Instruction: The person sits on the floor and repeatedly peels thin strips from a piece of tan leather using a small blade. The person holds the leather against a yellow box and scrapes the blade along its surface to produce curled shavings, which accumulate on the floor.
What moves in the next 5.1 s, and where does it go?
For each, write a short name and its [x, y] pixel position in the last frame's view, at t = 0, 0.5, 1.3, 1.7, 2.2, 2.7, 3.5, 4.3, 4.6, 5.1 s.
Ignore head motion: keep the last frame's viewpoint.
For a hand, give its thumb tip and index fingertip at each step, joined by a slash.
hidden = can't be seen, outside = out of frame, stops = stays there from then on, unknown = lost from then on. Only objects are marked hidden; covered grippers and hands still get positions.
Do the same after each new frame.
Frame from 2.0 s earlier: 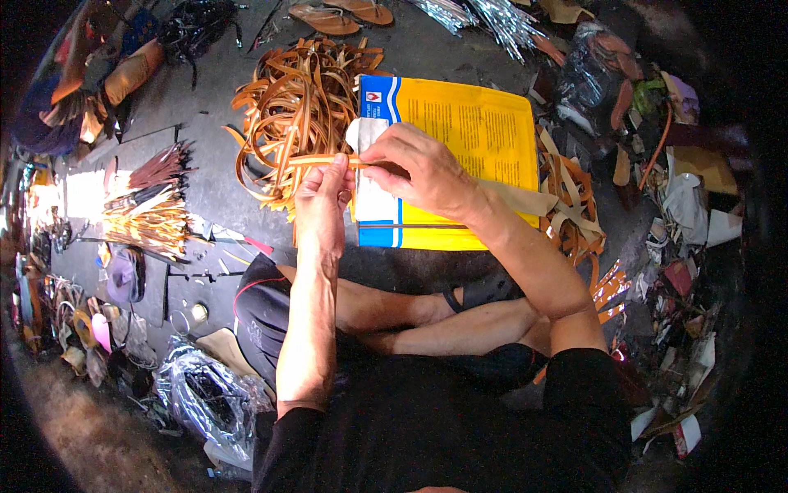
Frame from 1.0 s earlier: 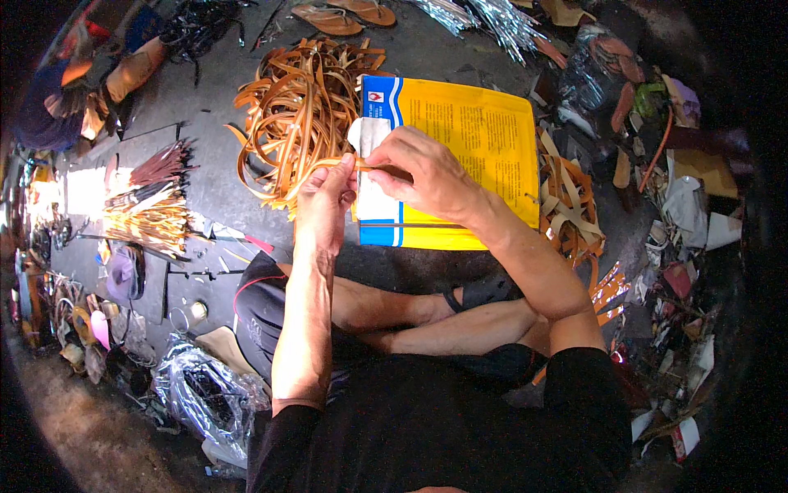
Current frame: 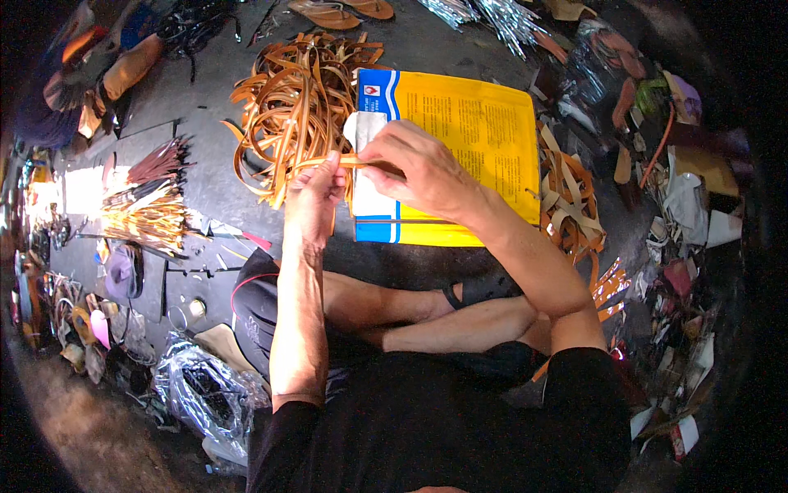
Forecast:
tan leather strip: [320, 163] [313, 165] [296, 167] [254, 113] [372, 143] [319, 157] [291, 194] hidden hidden hidden
tan leather strip: hidden hidden hidden hidden hidden hidden hidden hidden [551, 194] [653, 206]
left hand: [331, 155]/[337, 161] [320, 159]/[325, 166] [282, 167]/[286, 171] [216, 80]/[221, 64] [353, 110]/[356, 94] [358, 162]/[354, 158] [339, 175]/[343, 167] [267, 129]/[277, 116] [327, 225]/[324, 205] [324, 207]/[327, 191]
right hand: [376, 174]/[380, 161] [381, 175]/[387, 166] [388, 183]/[384, 171] [425, 221]/[435, 170] [530, 239]/[520, 221] [402, 169]/[397, 149] [366, 219]/[355, 176] [576, 249]/[574, 242] [544, 199]/[545, 204] [658, 220]/[653, 213]

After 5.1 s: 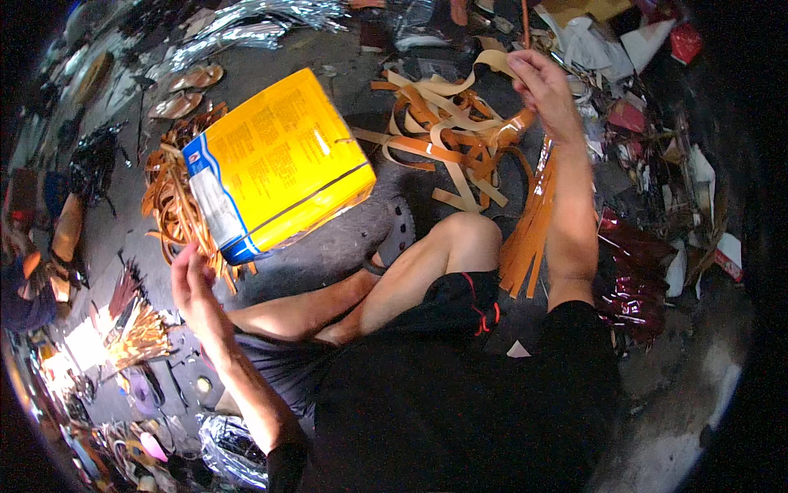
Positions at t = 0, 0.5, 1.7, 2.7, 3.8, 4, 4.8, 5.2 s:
tan leather strip: [495, 62] [327, 189] [309, 147] [305, 153] [308, 155] [295, 160] [220, 206] [213, 207]
left hand: [198, 255]/[200, 243] [266, 254]/[271, 255] [208, 204]/[211, 207] [208, 205]/[217, 206] [183, 241]/[194, 231] [194, 216]/[208, 211] [198, 229]/[203, 231] [207, 211]/[217, 216]
right hand: [508, 69]/[503, 68] [392, 124]/[400, 125] [218, 195]/[213, 189] [219, 207]/[216, 199] stops

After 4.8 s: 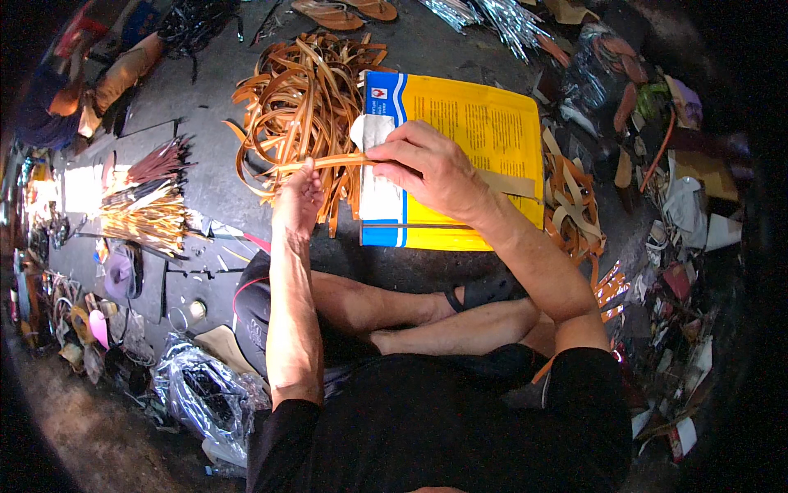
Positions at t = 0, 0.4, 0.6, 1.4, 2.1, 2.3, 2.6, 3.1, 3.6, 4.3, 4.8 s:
tan leather strip: [359, 159] [361, 160] [351, 160] [328, 162] [314, 168] [301, 171] [248, 133] hidden hidden hidden hidden
tan leather strip: hidden hidden hidden hidden hidden hidden hidden [566, 218] [675, 222] [569, 225] [525, 271]
tan leather strip: hidden hidden hidden hidden hidden hidden hidden hidden hidden [531, 252] [472, 261]
left hand: [305, 160]/[308, 166] [344, 156]/[351, 167] [328, 159]/[332, 167] [335, 157]/[341, 166] [309, 165]/[313, 173] [293, 167]/[300, 172] [217, 97]/[226, 79] [258, 181]/[264, 163] [405, 187]/[402, 161] [547, 242]/[534, 245] [454, 291]/[434, 278]
right hand: [381, 172]/[380, 159] [381, 174]/[382, 160] [383, 172]/[383, 161] [384, 174]/[386, 162] [385, 168]/[388, 160] [385, 183]/[378, 168] [422, 212]/[417, 177] [560, 218]/[559, 221] [656, 216]/[651, 210] [561, 271]/[567, 255] [551, 290]/[544, 270]

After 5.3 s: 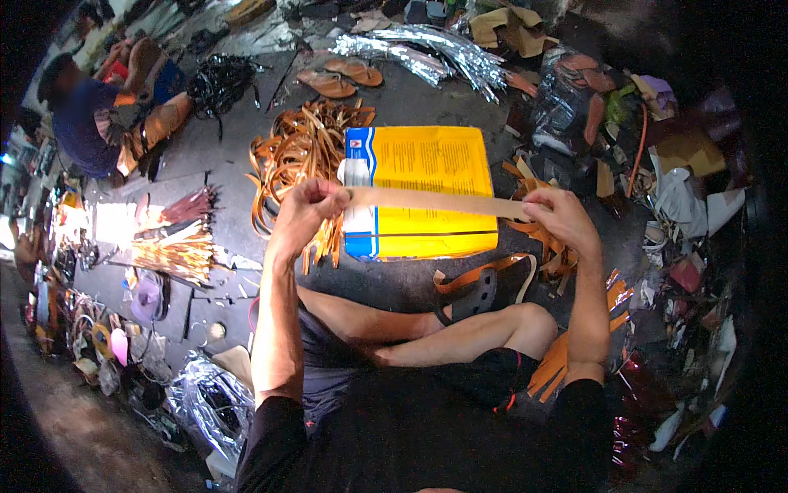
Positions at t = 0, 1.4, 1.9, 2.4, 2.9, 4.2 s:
tan leather strip: [456, 203] [451, 197] [456, 200] [452, 199] [435, 199] [338, 196]
left hand: [345, 197]/[342, 199] [342, 194]/[347, 198] [332, 196]/[339, 198] [302, 201]/[312, 204] [330, 195]/[334, 201] [317, 197]/[319, 202]
right hand: [527, 205]/[530, 203] [359, 201]/[362, 191] [361, 202]/[360, 191] [357, 199]/[355, 189] [362, 201]/[358, 191] [362, 201]/[364, 192]

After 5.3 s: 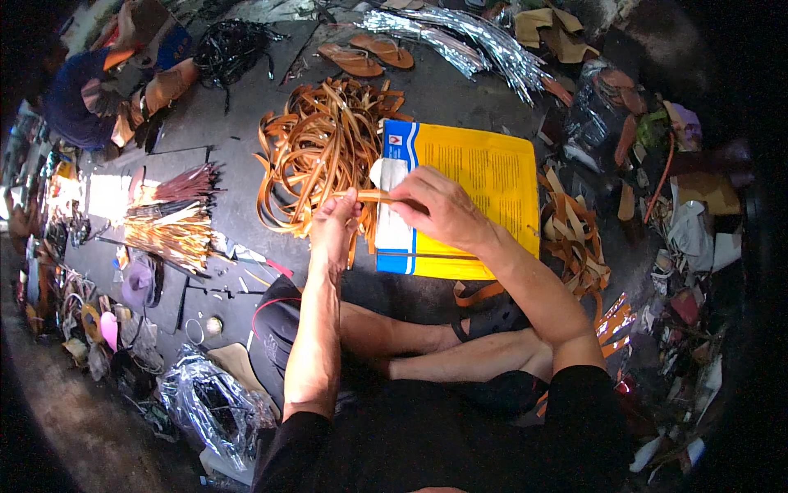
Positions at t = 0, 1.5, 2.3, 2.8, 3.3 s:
tan leather strip: [345, 196] [336, 191] [327, 190] [334, 191] hidden
left hand: [348, 191]/[352, 200] [304, 184]/[330, 188] [380, 189]/[377, 193] [340, 187]/[342, 178] [277, 176]/[261, 154]
right hand: [397, 208]/[403, 199] [392, 204]/[396, 199] [411, 220]/[411, 215] [401, 226]/[395, 198] [572, 254]/[570, 251]

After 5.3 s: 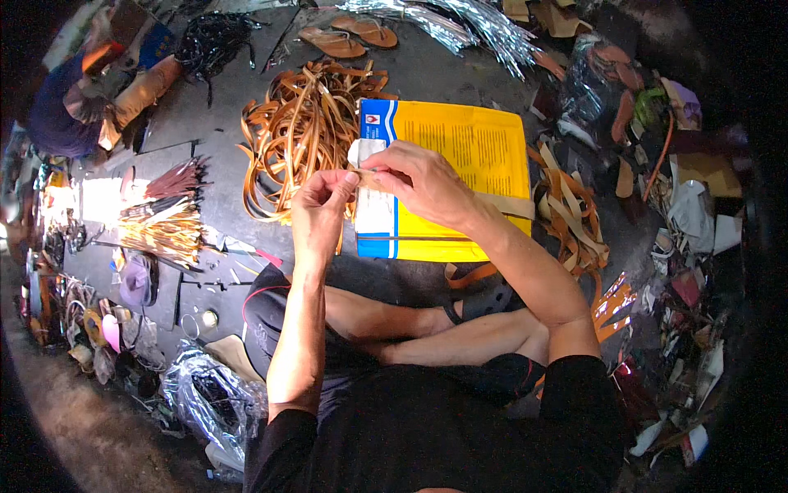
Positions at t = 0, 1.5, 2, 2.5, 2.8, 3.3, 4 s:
tan leather strip: [505, 205] [496, 202] [484, 200] [478, 200] [373, 176] [358, 176] [334, 173]
left hand: [355, 178]/[354, 180] [330, 173]/[336, 176] [293, 176]/[318, 179] [335, 174]/[338, 177] [316, 174]/[318, 178] [343, 170]/[351, 181] [292, 168]/[322, 171]

